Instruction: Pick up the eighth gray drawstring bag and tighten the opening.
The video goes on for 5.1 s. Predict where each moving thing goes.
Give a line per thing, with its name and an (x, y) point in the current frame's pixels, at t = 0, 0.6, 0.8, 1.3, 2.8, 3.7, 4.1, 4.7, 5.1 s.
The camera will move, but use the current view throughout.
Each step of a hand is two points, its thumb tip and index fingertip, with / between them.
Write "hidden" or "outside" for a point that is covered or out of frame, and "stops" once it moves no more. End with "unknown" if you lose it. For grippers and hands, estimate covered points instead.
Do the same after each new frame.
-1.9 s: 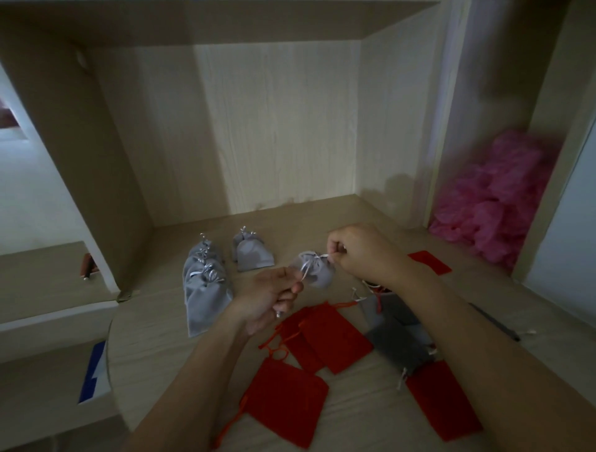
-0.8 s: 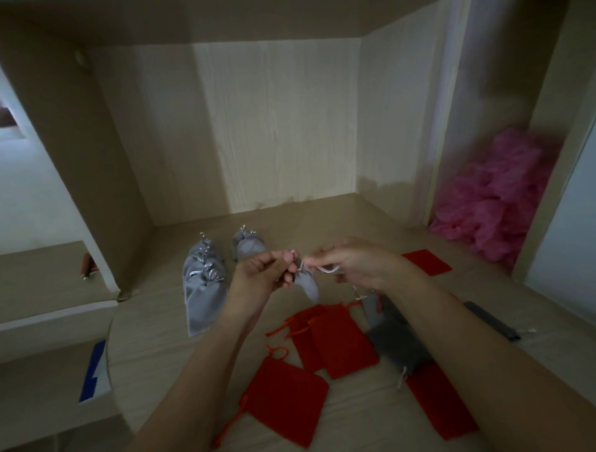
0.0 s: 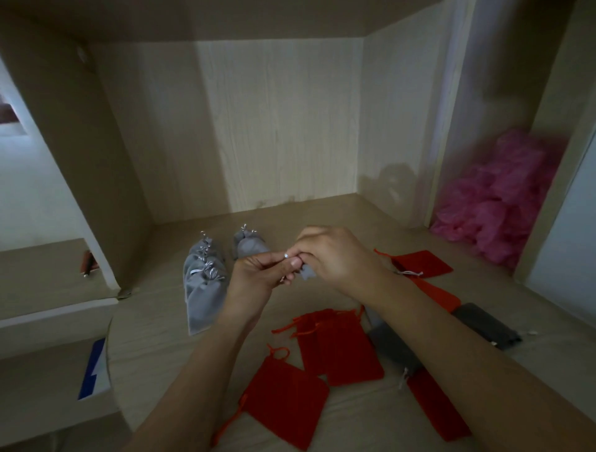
light gray drawstring bag: (306, 272) (310, 276) (317, 284) (306, 275) (305, 291) (302, 289) (306, 275) (298, 270) (317, 271)
left hand: (296, 261)/(301, 262) (286, 247)/(296, 260) (295, 250)/(302, 265) (286, 245)/(296, 258) (295, 264)/(302, 259) (288, 250)/(287, 245) (286, 247)/(286, 243) (284, 250)/(278, 242) (293, 257)/(289, 246)
right hand: (295, 259)/(287, 262) (295, 254)/(288, 246) (298, 264)/(302, 258) (294, 260)/(293, 249) (304, 263)/(307, 271) (296, 244)/(300, 263) (302, 243)/(299, 245) (299, 247)/(302, 247) (303, 239)/(303, 226)

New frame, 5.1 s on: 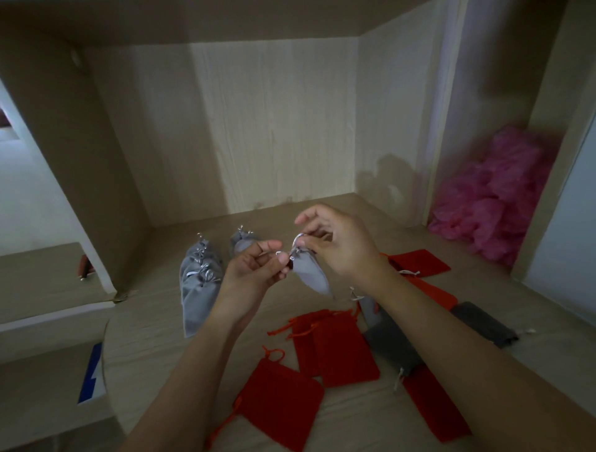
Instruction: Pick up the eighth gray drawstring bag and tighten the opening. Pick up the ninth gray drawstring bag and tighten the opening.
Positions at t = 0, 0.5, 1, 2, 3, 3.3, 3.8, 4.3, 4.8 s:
light gray drawstring bag: (310, 272) (307, 248) (302, 246) (305, 262) (268, 267) (266, 264) (259, 264) stops
light gray drawstring bag: (369, 311) (369, 311) (369, 311) (369, 311) (369, 311) (369, 311) (374, 313) (357, 275) (343, 291)
left hand: (287, 258)/(283, 247) (294, 269)/(299, 259) (294, 272)/(291, 274) (304, 267)/(305, 255) (245, 257)/(242, 264) (242, 251)/(237, 252) (360, 338)/(358, 318) (351, 318)/(349, 316) (308, 255)/(328, 265)
right hand: (297, 239)/(296, 227) (313, 228)/(325, 221) (313, 232)/(322, 224) (303, 227)/(303, 224) (330, 275)/(336, 275) (337, 274)/(339, 278) (378, 310)/(363, 293) (361, 255)/(377, 252) (326, 271)/(328, 252)

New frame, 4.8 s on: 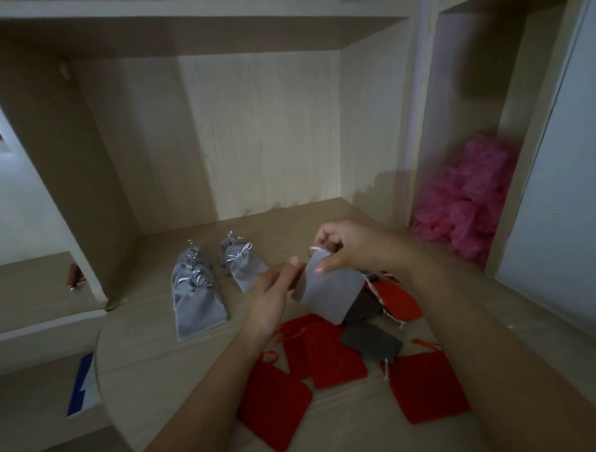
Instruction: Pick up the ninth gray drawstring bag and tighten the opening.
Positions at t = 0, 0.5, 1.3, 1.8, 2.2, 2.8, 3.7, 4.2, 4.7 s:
light gray drawstring bag: (329, 290) (318, 289) (290, 276) (282, 283) (290, 312) (292, 296) (300, 292) (302, 273) (326, 290)
left hand: (296, 257)/(314, 267) (277, 257)/(286, 261) (226, 252)/(229, 249) (228, 243)/(240, 245) (295, 290)/(290, 295) (272, 252)/(286, 261) (283, 262)/(282, 265) (275, 263)/(273, 269) (305, 289)/(307, 290)
right hand: (313, 272)/(314, 254) (299, 269)/(291, 257) (324, 248)/(330, 257) (326, 238)/(319, 241) (277, 271)/(268, 270) (280, 278)/(278, 267) (287, 263)/(281, 253) (346, 236)/(330, 239) (353, 243)/(341, 247)

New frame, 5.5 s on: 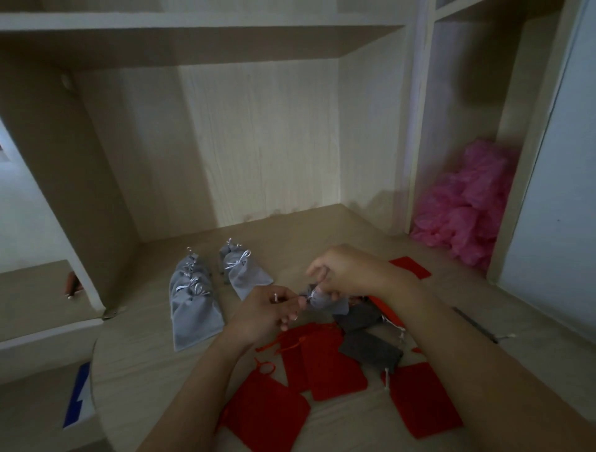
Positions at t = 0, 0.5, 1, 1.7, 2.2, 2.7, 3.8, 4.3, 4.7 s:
light gray drawstring bag: (327, 300) (319, 301) (299, 304) (299, 293) (290, 286) (298, 288) (296, 291) (282, 311) (293, 311)
left hand: (306, 303)/(302, 311) (303, 300)/(301, 301) (279, 269)/(287, 281) (283, 276)/(291, 270) (271, 264)/(278, 264) (276, 263)/(284, 270) (275, 262)/(284, 277) (280, 263)/(289, 278) (288, 287)/(292, 280)
right hand: (321, 289)/(305, 275) (317, 275)/(329, 281) (287, 276)/(286, 284) (282, 268)/(273, 264) (280, 257)/(262, 252) (281, 262)/(273, 253) (277, 277)/(278, 266) (279, 278)/(281, 279) (289, 280)/(290, 279)

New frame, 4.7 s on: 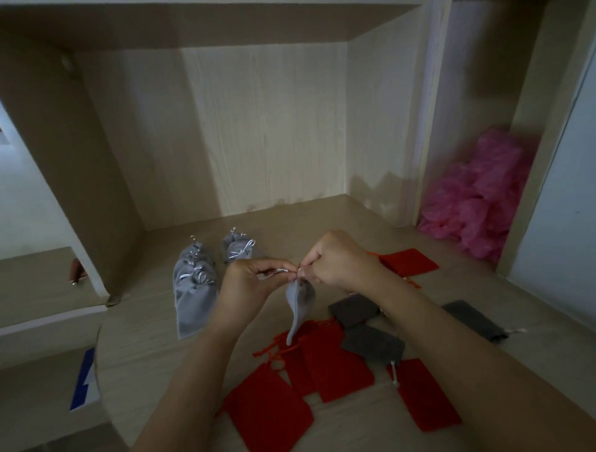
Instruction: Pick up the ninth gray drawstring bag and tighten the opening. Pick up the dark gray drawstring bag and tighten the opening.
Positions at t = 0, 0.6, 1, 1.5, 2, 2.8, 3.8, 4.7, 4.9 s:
light gray drawstring bag: (299, 301) (285, 293) (296, 285) (283, 254) (282, 235) (316, 287) (261, 279) (255, 282) (255, 282)
dark gray drawstring bag: (353, 310) (353, 310) (353, 310) (353, 310) (353, 310) (353, 310) (353, 310) (378, 322) (382, 317)
left hand: (294, 276)/(298, 270) (280, 254)/(281, 249) (286, 255)/(282, 257) (277, 253)/(272, 251) (294, 268)/(292, 255) (300, 272)/(302, 269) (239, 275)/(232, 270) (292, 347)/(288, 333) (302, 328)/(296, 319)
right hand: (296, 270)/(296, 269) (286, 251)/(288, 261) (297, 254)/(293, 255) (298, 241)/(295, 238) (308, 237)/(302, 238) (311, 246)/(308, 251) (329, 284)/(335, 292) (373, 317)/(353, 299) (370, 310)/(378, 305)

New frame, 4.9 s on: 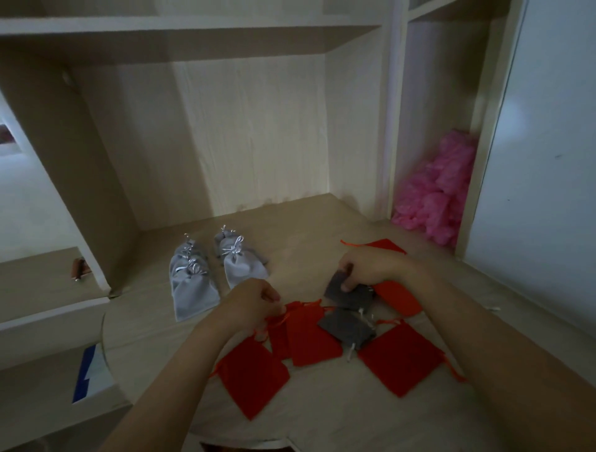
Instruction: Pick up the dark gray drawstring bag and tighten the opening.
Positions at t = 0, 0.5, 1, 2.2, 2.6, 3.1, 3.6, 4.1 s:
dark gray drawstring bag: (348, 291) (325, 240) (295, 229) (339, 240) (297, 267) (311, 265) (319, 277) (303, 270)
left hand: (284, 307)/(279, 301) (324, 248)/(328, 254) (302, 238)/(298, 255) (326, 264)/(323, 272) (277, 237)/(282, 238) (298, 248)/(302, 245) (303, 252)/(310, 261) (277, 234)/(295, 238)
right hand: (343, 290)/(349, 285) (324, 232)/(329, 244) (310, 222)/(309, 227) (356, 209)/(349, 208) (310, 227)/(300, 224) (292, 243)/(285, 236) (294, 244)/(293, 236) (290, 248)/(292, 247)

